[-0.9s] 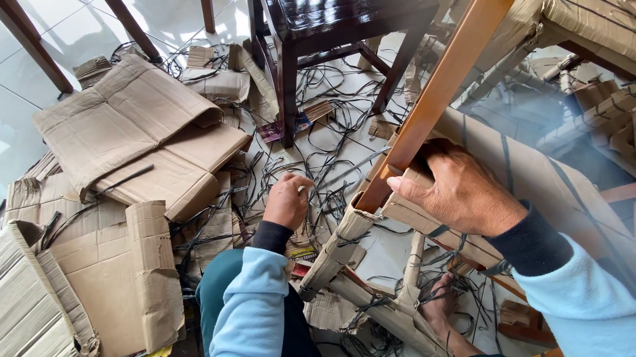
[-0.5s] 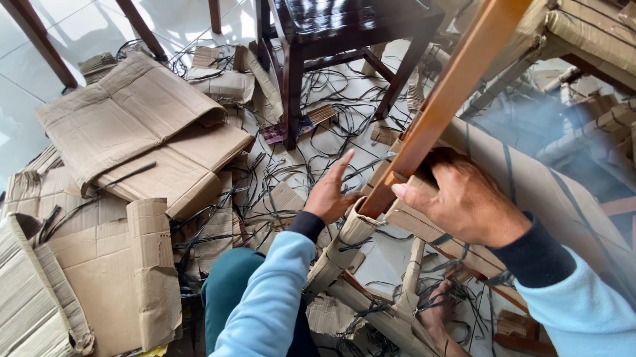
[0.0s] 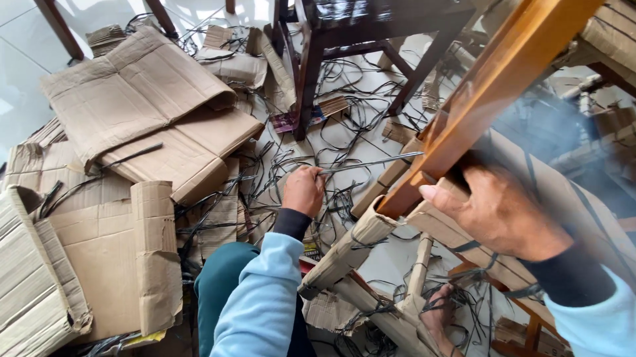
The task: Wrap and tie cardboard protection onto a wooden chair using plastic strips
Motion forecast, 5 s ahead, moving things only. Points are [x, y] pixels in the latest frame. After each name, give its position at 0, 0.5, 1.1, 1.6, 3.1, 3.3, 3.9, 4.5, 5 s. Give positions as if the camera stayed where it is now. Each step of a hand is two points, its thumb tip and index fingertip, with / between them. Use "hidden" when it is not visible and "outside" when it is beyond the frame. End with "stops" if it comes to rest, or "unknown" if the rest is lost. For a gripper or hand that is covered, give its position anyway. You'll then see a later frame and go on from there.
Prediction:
wooden chair wrapped in cardboard: [502, 203] [479, 210] [497, 209] [494, 212] [481, 211] [517, 217] [568, 234] [572, 245] [561, 240]
black plastic strip: [368, 164] [368, 161] [389, 172] [389, 172] [389, 172] [389, 172] [442, 207] [454, 220] [478, 225]
left hand: [322, 175]/[321, 174] [304, 180]/[314, 184] [375, 237]/[373, 230] [378, 242]/[372, 228] [363, 230]/[366, 213] [364, 231]/[363, 213] [449, 194]/[511, 173] [461, 200]/[484, 199] [456, 220]/[467, 217]
right hand: [428, 192]/[447, 183] [439, 201]/[454, 189] [436, 187]/[454, 188] [432, 299]/[415, 291] [555, 335]/[606, 299] [558, 319]/[596, 274] [560, 334]/[587, 287] [560, 339]/[587, 290] [562, 332]/[587, 284]

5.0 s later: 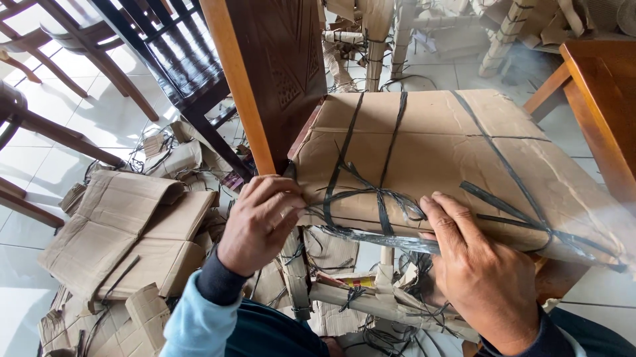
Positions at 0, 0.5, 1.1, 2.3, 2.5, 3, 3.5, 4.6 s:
wooden chair wrapped in cardboard: [397, 169] [394, 164] [394, 170] [395, 166] [394, 163] [387, 156] [398, 150] [395, 155]
black plastic strip: [320, 205] [332, 214] [308, 186] stops
left hand: [303, 212]/[305, 206] [317, 264]/[316, 259] [356, 344]/[351, 322] [288, 208]/[283, 208] [291, 214]/[284, 205] [276, 213]/[274, 199] [265, 195]/[269, 191] [253, 204]/[260, 191]
right hand: [449, 246]/[432, 195] [449, 245]/[431, 195] [448, 243]/[434, 198] [502, 258]/[526, 212] [517, 241]/[519, 216] [485, 226]/[487, 216] [513, 265]/[536, 252] [525, 258]/[533, 228]

